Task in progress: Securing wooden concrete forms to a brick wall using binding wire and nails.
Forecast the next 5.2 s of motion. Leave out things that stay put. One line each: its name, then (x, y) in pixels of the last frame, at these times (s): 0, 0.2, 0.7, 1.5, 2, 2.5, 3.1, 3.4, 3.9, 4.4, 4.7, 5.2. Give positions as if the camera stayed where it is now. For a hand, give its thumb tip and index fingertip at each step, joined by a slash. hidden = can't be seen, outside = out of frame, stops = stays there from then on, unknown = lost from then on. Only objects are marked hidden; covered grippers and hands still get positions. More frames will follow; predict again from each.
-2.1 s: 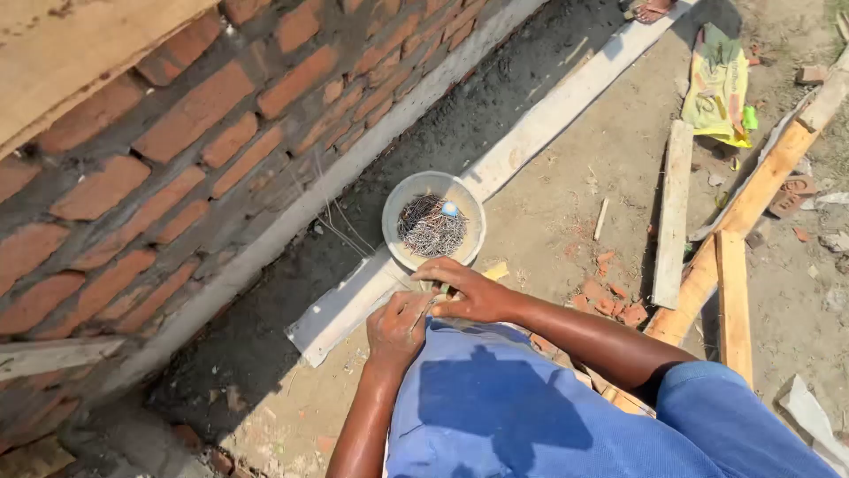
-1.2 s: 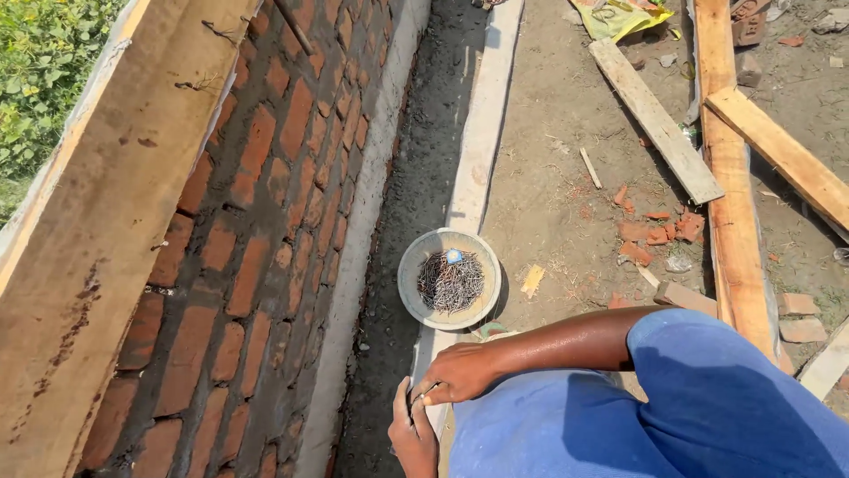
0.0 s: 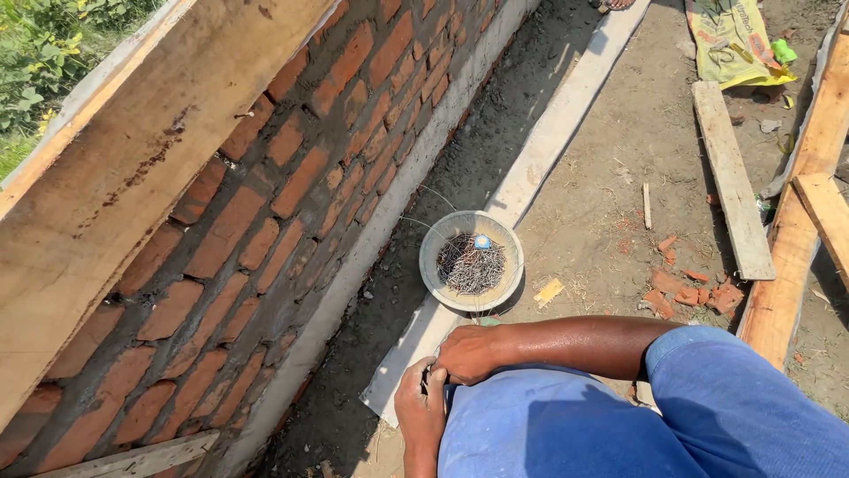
folded binding wire: (458, 246) (468, 252) hidden hidden hidden hidden hidden hidden hidden (498, 213) (552, 246) (578, 230)
left hand: (440, 368)/(431, 360) (422, 358)/(425, 362) (436, 386)/(428, 376) (452, 361)/(451, 361) unknown
right hand: (453, 377)/(461, 370) (448, 397)/(450, 387) (438, 386)/(450, 397) (464, 369)/(472, 372) (481, 328)/(482, 342) (477, 322)/(481, 321) (490, 315)/(485, 323) (490, 315)/(477, 314) (488, 293)/(488, 281) (514, 245)/(507, 248) (604, 163)/(587, 172) (729, 108)/(692, 131)

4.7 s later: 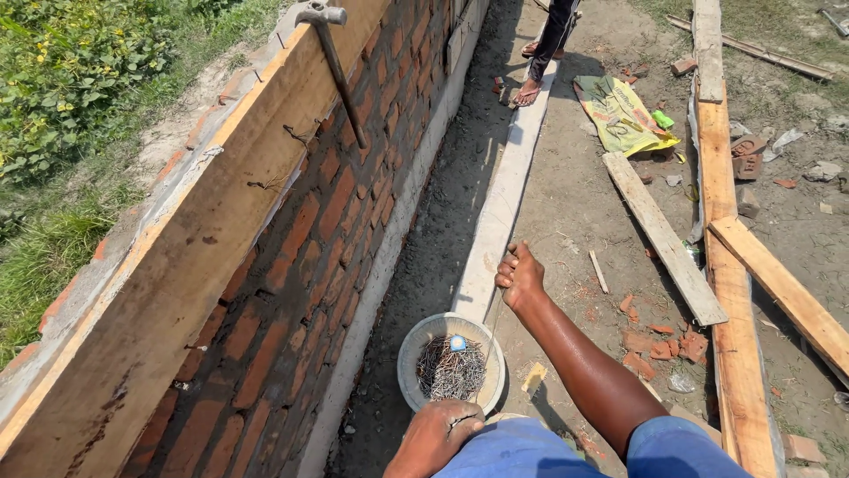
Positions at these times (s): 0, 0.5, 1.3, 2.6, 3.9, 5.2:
folded binding wire: (494, 325) (512, 306) (420, 394) (412, 405) (389, 377) (400, 397)
handful of nails: hidden hidden (387, 418) hidden (353, 412) (375, 407)
left hand: (479, 424)/(479, 419) (451, 419)/(457, 404) (416, 415)/(410, 380) (404, 410)/(406, 416) (374, 389)/(373, 389) (392, 396)/(406, 389)
right hand: (523, 239)/(511, 249) (603, 184)/(581, 206) (429, 392)/(451, 412) (421, 420)/(430, 436) (415, 378)/(413, 394) (414, 403)/(417, 422)

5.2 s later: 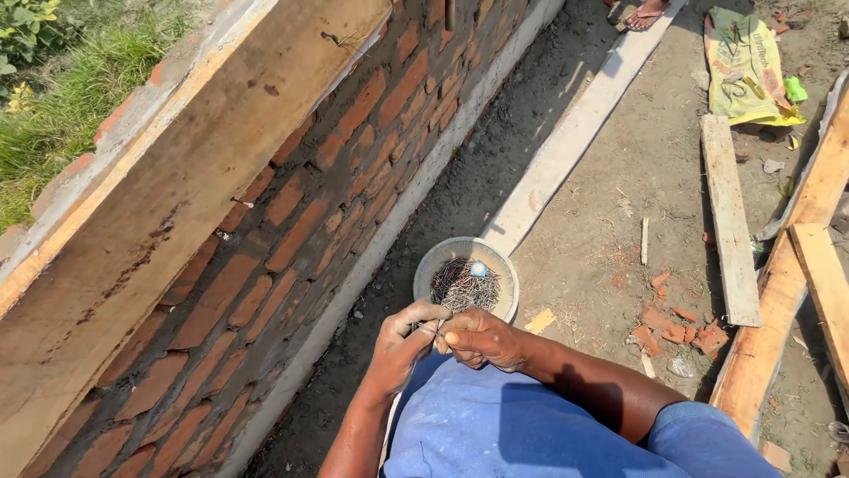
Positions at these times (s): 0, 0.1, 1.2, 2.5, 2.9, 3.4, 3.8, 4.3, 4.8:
folded binding wire: (438, 325) (451, 320) (384, 313) (258, 397) (221, 409) (206, 439) (172, 476) (199, 444) (145, 440)
left hand: (433, 325)/(447, 319) (431, 344)/(445, 319) (436, 331)/(434, 318) outside outside/(359, 477) outside outside outside (275, 441)/(267, 434)
right hand: (451, 336)/(447, 352) (449, 335)/(447, 351) (555, 167)/(568, 187) (248, 306)/(243, 312) (187, 314)/(184, 322) (187, 307)/(184, 315) (173, 295)/(178, 305) (180, 295)/(179, 302) (211, 318)/(226, 327)

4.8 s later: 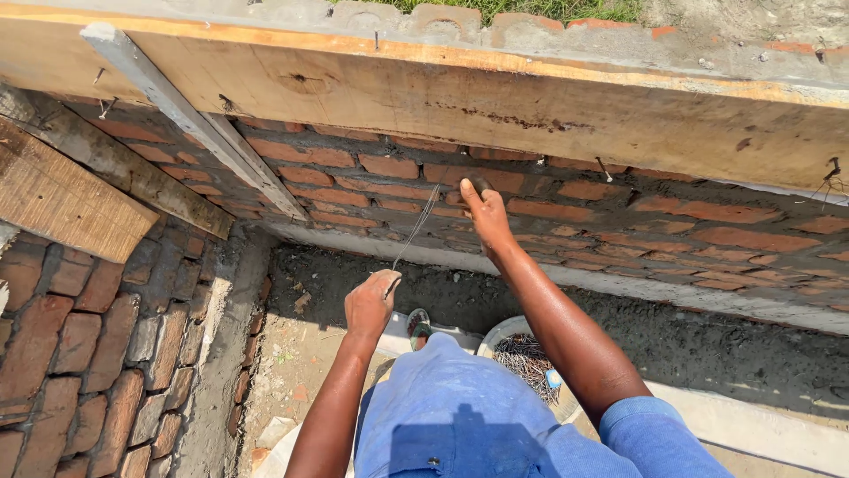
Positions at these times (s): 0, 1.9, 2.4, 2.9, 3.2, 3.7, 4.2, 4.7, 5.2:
folded binding wire: (417, 228) hidden hidden (540, 12) stops
steel claw hammer: hidden outside outside (634, 438) (603, 440) (612, 367) (594, 371) (600, 359) (687, 260)
right hand: (463, 186)/(457, 198) outside outside (645, 413)/(636, 417) (595, 423)/(587, 435) (598, 358)/(599, 367) (576, 368)/(577, 376) (584, 363)/(584, 371) (640, 269)/(662, 252)

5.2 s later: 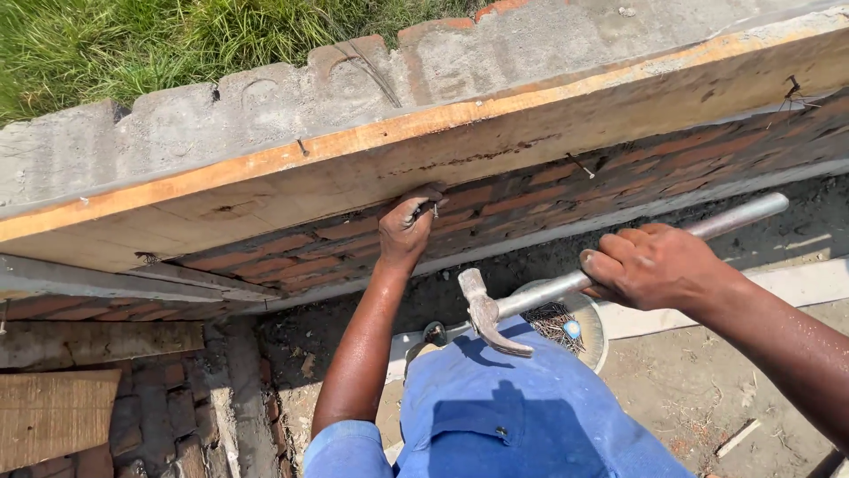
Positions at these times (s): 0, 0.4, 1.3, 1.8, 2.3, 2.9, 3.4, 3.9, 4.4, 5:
steel claw hammer: (624, 263) (587, 208) (620, 221) (593, 181) (572, 228) (572, 146) (569, 231) (591, 106) (582, 207) (585, 108)
single steel nail: (435, 208) (439, 210) (410, 171) stops
handful of nails: (414, 215) (420, 221) (251, 209) (218, 182) (216, 186) (222, 188) (227, 189) (221, 183) (230, 190) (239, 177)
left hand: (432, 205)/(438, 196) (438, 212)/(437, 199) (257, 178)/(258, 179) (216, 157)/(206, 162) (211, 160)/(201, 163) (214, 161)/(205, 163) (216, 164)/(211, 168) (215, 160)/(206, 166) (219, 165)/(214, 170) (234, 158)/(226, 162)
right hand: (584, 284)/(598, 260) (549, 234)/(562, 213) (580, 242)/(575, 228) (575, 189)/(583, 181) (553, 217)/(564, 200) (541, 167)/(547, 145) (549, 220)/(554, 197) (553, 149)/(566, 131) (557, 221)/(557, 203) (549, 128)/(571, 111)

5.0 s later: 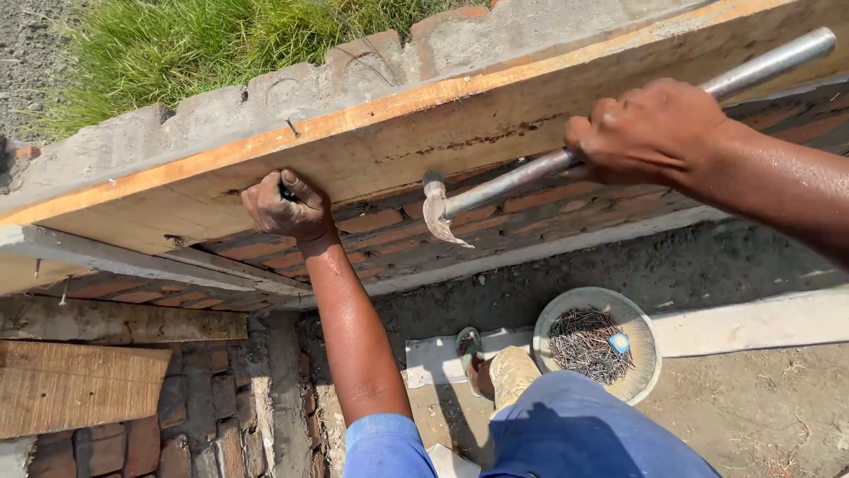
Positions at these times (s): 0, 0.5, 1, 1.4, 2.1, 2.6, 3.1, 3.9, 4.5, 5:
folded binding wire: (377, 62) (377, 62) (377, 62) (377, 62) (377, 62) (418, 116) (407, 49) (427, 100) (432, 141) (407, 123)
steel claw hammer: (624, 133) (615, 221) (644, 264) (675, 405) (615, 375) (584, 359) hidden hidden hidden hidden
handful of nails: (287, 193) (286, 194) (279, 189) (279, 191) hidden hidden (382, 17) (408, 28) (417, 66) hidden
left hand: (283, 176)/(276, 179) (280, 174)/(273, 177) (277, 167)/(268, 171) (280, 170)/(270, 173) (336, 13)/(289, 15) (402, 94)/(386, 120) (403, 16)/(406, 39) (423, 35)/(416, 47) (429, 76)/(425, 77) (408, 76)/(401, 72)
right hand: (585, 151)/(608, 135) (590, 231)/(597, 217) (630, 282)/(658, 254) (634, 394)/(637, 385) unknown

